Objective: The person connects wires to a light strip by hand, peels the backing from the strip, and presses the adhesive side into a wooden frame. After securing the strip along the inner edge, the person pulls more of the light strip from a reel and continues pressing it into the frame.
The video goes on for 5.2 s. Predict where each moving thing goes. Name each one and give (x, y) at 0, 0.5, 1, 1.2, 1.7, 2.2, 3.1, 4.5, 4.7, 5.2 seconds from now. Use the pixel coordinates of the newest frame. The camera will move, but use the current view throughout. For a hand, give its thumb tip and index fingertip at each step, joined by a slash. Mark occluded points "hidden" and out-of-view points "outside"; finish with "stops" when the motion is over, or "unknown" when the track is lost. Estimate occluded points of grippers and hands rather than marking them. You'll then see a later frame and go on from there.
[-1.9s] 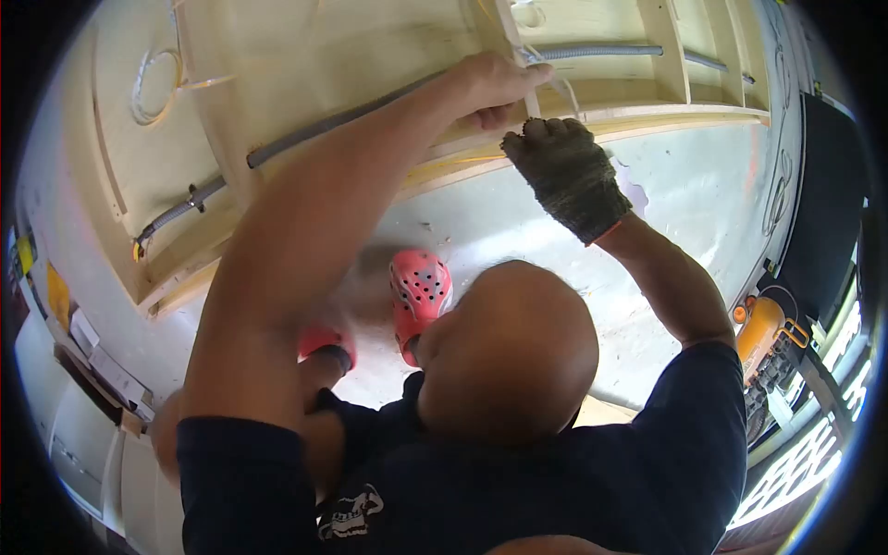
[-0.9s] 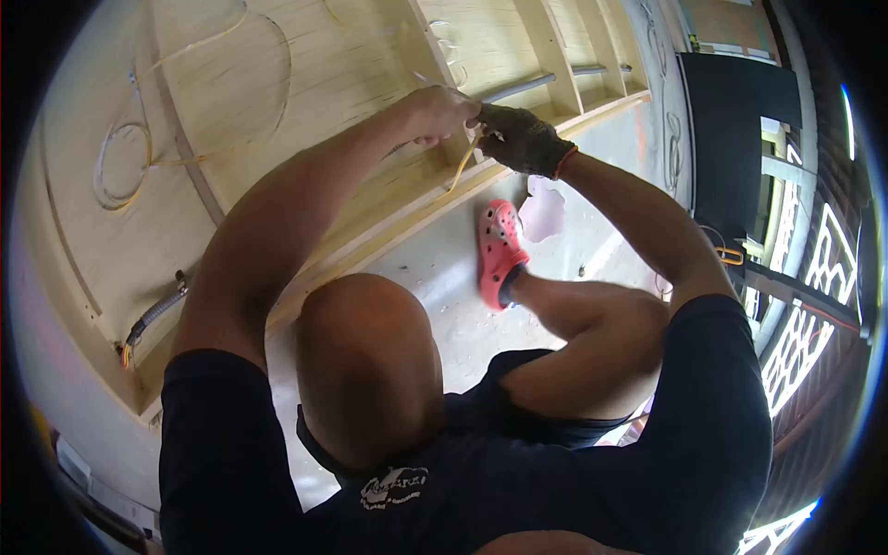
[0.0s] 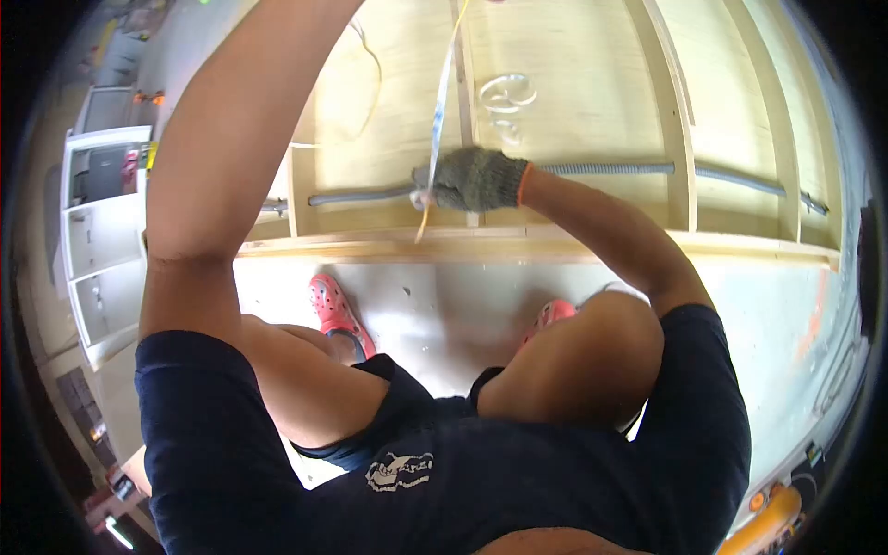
yellow LED light strip: hidden hidden (646, 227) (619, 236) (559, 242) (547, 245) (551, 251) (555, 248) (568, 250) (595, 250)
clear peeled backing film: hidden hidden (735, 145) (716, 147) stops

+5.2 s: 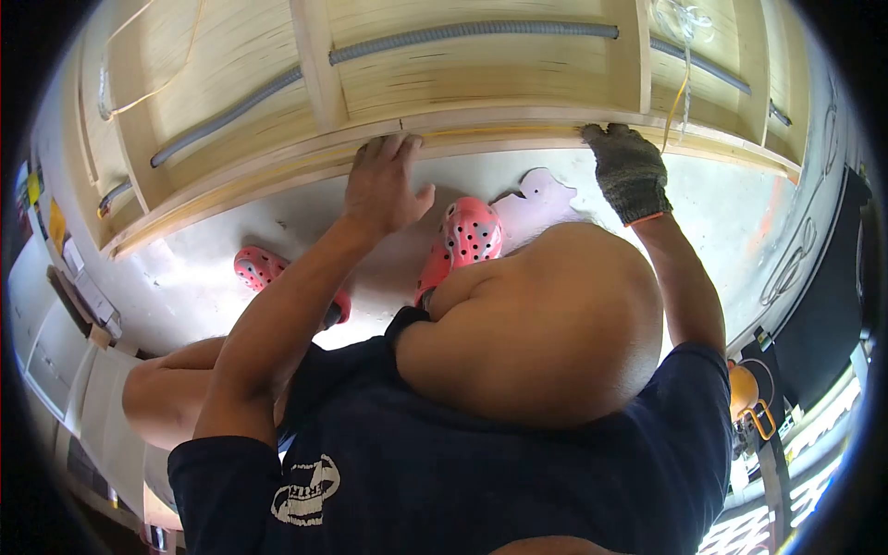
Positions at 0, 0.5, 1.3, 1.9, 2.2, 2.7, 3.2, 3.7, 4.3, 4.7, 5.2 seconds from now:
yellow LED light strip: (506, 133) (516, 132) (545, 135) (612, 134) (583, 132) (421, 142) (406, 138) (536, 140) (700, 134) (689, 91) (714, 94)
clear peeled backing film: (683, 22) (683, 22) (683, 22) (683, 22) (683, 22) (683, 22) (683, 22) (683, 22) (683, 22) (683, 22) (767, 57)
left hand: (426, 183)/(417, 139) (452, 178)/(441, 134) (514, 186)/(501, 134) (582, 176)/(579, 141) (529, 176)/(524, 141) (263, 220)/(259, 179) (210, 229)/(199, 206) (312, 199)/(306, 169) (545, 269)/(511, 224) (551, 291)/(516, 252) (600, 497)/(575, 491)
right hand: (606, 147)/(591, 133) (600, 148)/(588, 131) (598, 155)/(584, 129) (637, 151)/(622, 130) (638, 156)/(626, 126) (634, 148)/(625, 126) (642, 165)/(630, 132) (622, 161)/(615, 133) (709, 194)/(705, 180) (689, 115)/(680, 107) unknown

